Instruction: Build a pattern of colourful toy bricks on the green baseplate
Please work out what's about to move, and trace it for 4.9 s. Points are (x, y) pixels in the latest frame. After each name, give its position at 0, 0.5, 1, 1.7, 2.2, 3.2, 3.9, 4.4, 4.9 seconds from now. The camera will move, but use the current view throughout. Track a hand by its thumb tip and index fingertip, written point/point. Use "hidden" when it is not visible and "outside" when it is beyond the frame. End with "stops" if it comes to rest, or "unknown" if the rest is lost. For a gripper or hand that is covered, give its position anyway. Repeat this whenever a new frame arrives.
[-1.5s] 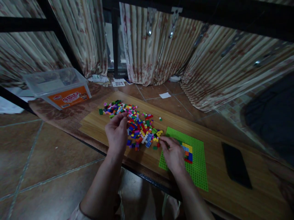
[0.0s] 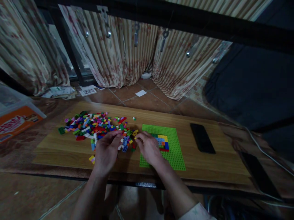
small yellow brick: (136, 137) (145, 142) hidden hidden hidden hidden hidden hidden hidden
left hand: (124, 135)/(123, 132) (148, 143)/(149, 143) (162, 143)/(162, 149) (161, 150)/(164, 147) (165, 154)/(167, 148) (148, 135)/(158, 138) (154, 137)/(162, 138) (154, 142)/(154, 140) (154, 142)/(154, 141)
right hand: (137, 139)/(134, 140) (147, 144)/(144, 142) (162, 146)/(159, 144) (165, 146)/(164, 145) (165, 145)/(164, 145) (162, 147)/(160, 146) (162, 145)/(157, 145) (163, 146)/(162, 145) (163, 146)/(163, 145)

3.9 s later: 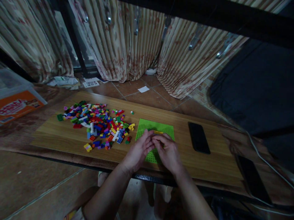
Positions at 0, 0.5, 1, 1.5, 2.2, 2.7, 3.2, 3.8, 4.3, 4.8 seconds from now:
small green brick: (127, 142) (127, 142) (127, 142) (127, 142) (127, 142) (127, 142) (127, 142) (134, 139) (139, 135) hidden
small red brick: (129, 139) (129, 139) (129, 139) (129, 139) (129, 139) (129, 139) (129, 139) hidden hidden (158, 133)
left hand: (147, 130)/(156, 133) (148, 136)/(148, 134) (148, 136)/(148, 135) (147, 136)/(148, 135) (142, 134)/(143, 132) (110, 118)/(110, 115) (103, 119)/(105, 118) (117, 124)/(118, 125) (138, 138)/(141, 133) (147, 142)/(149, 136)
right hand: (155, 140)/(151, 140) (157, 141)/(157, 140) (157, 141)/(157, 140) (157, 140)/(158, 141) (165, 136)/(165, 137) (150, 137)/(148, 137) (126, 145)/(125, 138) (130, 138)/(127, 138) (139, 134)/(140, 133) (158, 135)/(158, 134)

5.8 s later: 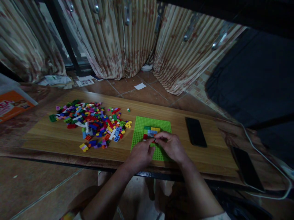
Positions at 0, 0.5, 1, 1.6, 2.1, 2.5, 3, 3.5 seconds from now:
left hand: (155, 148)/(156, 140) (154, 147)/(155, 141) (154, 147)/(155, 141) (155, 147)/(156, 141) (155, 148)/(156, 140) (133, 127)/(134, 124) (94, 114)/(98, 112) (83, 114)/(88, 114)
right hand: (156, 140)/(154, 139) (157, 140)/(154, 139) (157, 139)/(153, 137) (156, 139)/(160, 136) (156, 139)/(160, 135) (155, 135)/(159, 127) (149, 139)/(148, 127) (124, 135)/(119, 132)

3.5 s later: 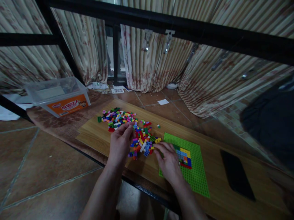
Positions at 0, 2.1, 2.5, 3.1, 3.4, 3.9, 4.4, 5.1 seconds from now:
small yellow brick: hidden (198, 151) (191, 157) (184, 159) hidden hidden hidden hidden
right hand: (156, 150)/(152, 146) (199, 152)/(199, 151) (191, 158)/(189, 157) (185, 161)/(184, 160) (187, 161)/(183, 159) (186, 159)/(183, 162) (188, 159)/(185, 160) (188, 161)/(183, 159)

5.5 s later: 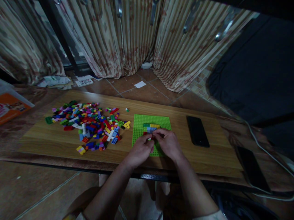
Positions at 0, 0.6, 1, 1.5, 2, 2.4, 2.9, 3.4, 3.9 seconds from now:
left hand: (153, 143)/(157, 144) (154, 143)/(158, 145) (150, 139)/(152, 135) (135, 127)/(137, 126) (137, 132)/(143, 133) (131, 129)/(141, 131) (132, 128)/(142, 132) (138, 132)/(143, 134) (144, 135)/(144, 140)
right hand: (155, 134)/(151, 135) (155, 133)/(153, 135) (159, 130)/(159, 133) (154, 133)/(163, 128) (154, 133)/(161, 127) (158, 129)/(163, 126) (145, 139)/(139, 138) (148, 136)/(144, 135) (146, 136)/(143, 135)

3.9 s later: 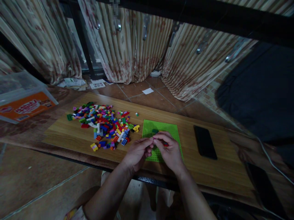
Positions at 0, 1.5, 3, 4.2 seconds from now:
small pink brick: (153, 139) (161, 142) hidden hidden
left hand: (155, 138)/(154, 143) (162, 149)/(163, 143) (145, 131)/(155, 134) (161, 151)/(164, 144)
right hand: (155, 140)/(153, 138) (163, 138)/(162, 137) (153, 142)/(150, 141) (162, 142)/(160, 142)

